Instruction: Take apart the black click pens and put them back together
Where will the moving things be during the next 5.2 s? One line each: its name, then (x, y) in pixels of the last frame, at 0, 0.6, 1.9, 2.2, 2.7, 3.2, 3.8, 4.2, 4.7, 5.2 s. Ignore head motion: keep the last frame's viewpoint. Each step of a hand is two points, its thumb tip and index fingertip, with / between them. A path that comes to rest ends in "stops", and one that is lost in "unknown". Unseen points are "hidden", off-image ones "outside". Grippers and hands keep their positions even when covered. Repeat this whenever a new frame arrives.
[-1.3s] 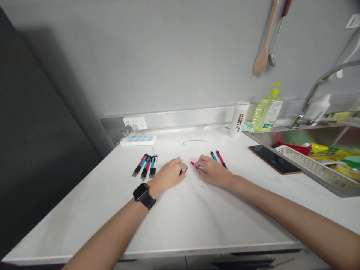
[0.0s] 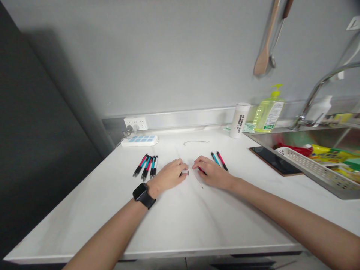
black pen grip and tip section: (181, 174) (181, 174) (181, 174) (181, 174) (181, 171) (181, 171) (192, 168) (199, 164) (195, 162) (192, 166)
left hand: (185, 173)/(188, 173) (191, 180)/(196, 179) (186, 174)/(187, 169) (185, 174)/(184, 167) (182, 170)/(185, 165) (181, 171)/(184, 168) (191, 170)/(191, 167) (186, 173)/(191, 173) (186, 165)/(186, 167) (185, 163)/(184, 164)
right hand: (201, 171)/(192, 171) (198, 173)/(189, 170) (198, 171)/(192, 172) (198, 171)/(192, 170) (197, 172)/(190, 171) (195, 176)/(187, 175) (193, 164)/(195, 167) (199, 160)/(199, 164) (194, 165)/(194, 166) (193, 169)/(192, 165)

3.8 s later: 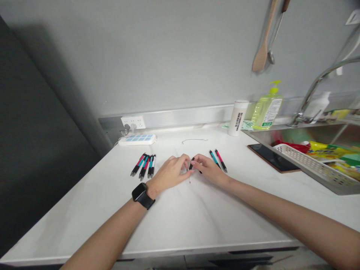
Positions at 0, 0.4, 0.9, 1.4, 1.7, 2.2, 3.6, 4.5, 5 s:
black pen grip and tip section: (191, 167) (198, 162) (193, 160) (190, 165) (189, 167) (189, 166) (194, 158) (193, 159) (191, 164)
thin white ink refill: (190, 177) (190, 177) (190, 177) (190, 177) (190, 177) (190, 177) (183, 166) (177, 149) (178, 151)
left hand: (189, 169)/(189, 166) (185, 171)/(190, 172) (184, 164)/(184, 166) (183, 162)/(183, 162) (182, 163)/(182, 165) (182, 164)/(183, 166) (181, 171)/(178, 175) (176, 151)/(177, 153) (177, 149)/(176, 151)
right hand: (191, 162)/(193, 165) (197, 158)/(198, 162) (193, 163)/(192, 165) (191, 168)/(190, 163) (191, 170)/(190, 167) (191, 169)/(189, 167) (194, 160)/(193, 161) (194, 162)/(192, 162) (192, 165)/(189, 164)

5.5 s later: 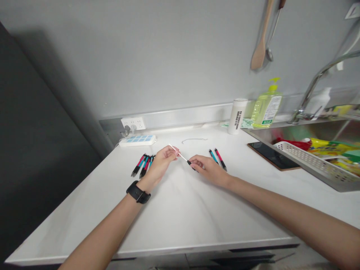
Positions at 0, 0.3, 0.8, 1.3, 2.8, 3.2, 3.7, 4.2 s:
black pen grip and tip section: (191, 164) (190, 165) (191, 165) (191, 165) (171, 169) hidden hidden hidden
thin white ink refill: (178, 153) (181, 156) (183, 157) (184, 156) (174, 161) hidden hidden hidden
left hand: (180, 152)/(178, 153) (187, 160)/(183, 159) (180, 151)/(178, 153) (183, 158)/(181, 152) (177, 168)/(173, 168) (182, 169)/(182, 167) (190, 169)/(191, 172) (181, 163)/(181, 164)
right hand: (191, 165)/(188, 164) (190, 167)/(187, 166) (191, 166)/(188, 164) (191, 166)/(190, 165) (195, 169)/(191, 166) (196, 168)/(194, 171) (190, 168)/(190, 166) (199, 167)/(192, 166)

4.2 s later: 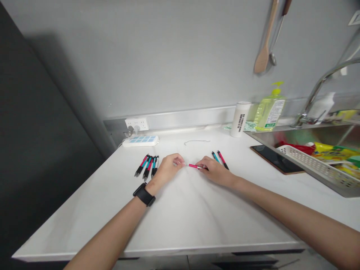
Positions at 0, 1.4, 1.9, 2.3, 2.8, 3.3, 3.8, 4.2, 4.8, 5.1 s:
pink and black click pen (barrel): (197, 167) (193, 167) (194, 163) (195, 162) (198, 159) (198, 162) (198, 164) (192, 164) (198, 160) (199, 159)
black pen grip and tip section: hidden (171, 176) (171, 176) (175, 168) (180, 160) (177, 161) (177, 160) (183, 163) (192, 172) (194, 172)
thin white ink refill: hidden hidden hidden (181, 164) (182, 152) (184, 158) (184, 160) hidden hidden hidden
left hand: (184, 164)/(184, 165) (188, 160)/(188, 162) (175, 165)/(173, 164) (173, 174)/(176, 172) (180, 163)/(180, 162) (174, 163)/(179, 165) (173, 162)/(179, 163) (178, 164)/(185, 165) (198, 172)/(195, 168) (198, 171)/(193, 167)
right hand: (201, 168)/(195, 168) (193, 171)/(192, 168) (194, 168)/(194, 165) (194, 168)/(194, 164) (199, 161)/(198, 159) (199, 162)/(198, 163) (200, 163)/(197, 164) (198, 164)/(194, 165) (199, 155)/(201, 147) (200, 155)/(199, 143)

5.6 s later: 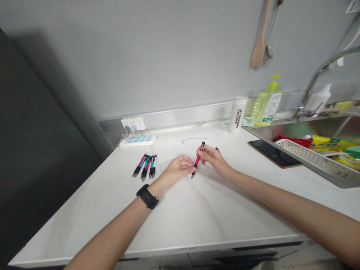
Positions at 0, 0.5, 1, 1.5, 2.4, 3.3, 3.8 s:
pink and black click pen (barrel): (199, 157) (197, 158) (195, 159) (200, 159) (198, 157) (210, 145) (211, 153)
black pen grip and tip section: (194, 171) (196, 171) (195, 172) (194, 172) (192, 170) (203, 151) (213, 161)
left hand: (200, 170)/(192, 165) (200, 172)/(193, 165) (200, 172)/(192, 165) (199, 172)/(192, 164) (197, 170)/(188, 162) (182, 163)/(176, 167) (179, 164)/(175, 166)
right hand: (197, 153)/(198, 155) (194, 161)/(200, 162) (193, 161)/(196, 165) (192, 163)/(194, 162) (191, 160)/(192, 163) (205, 146)/(203, 146) (207, 153)/(206, 143)

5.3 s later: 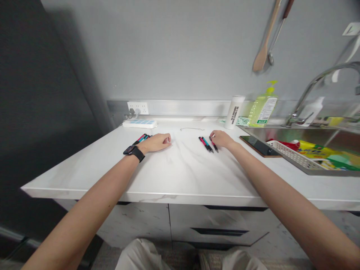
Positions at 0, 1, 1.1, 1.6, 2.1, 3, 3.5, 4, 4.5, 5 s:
left hand: (170, 144)/(169, 144) (169, 144)/(169, 144) (169, 144)/(169, 144) (170, 144)/(169, 144) (169, 144)/(169, 144) (154, 142)/(151, 144) (158, 143)/(153, 146) (160, 142)/(156, 146) stops
right hand: (213, 139)/(210, 138) (209, 141)/(210, 142) (209, 140)/(209, 141) (203, 144)/(207, 146) (212, 138)/(214, 138) (204, 137)/(204, 136) (204, 135)/(202, 140) (205, 141)/(201, 142) (207, 143)/(205, 144) (204, 141)/(205, 143)

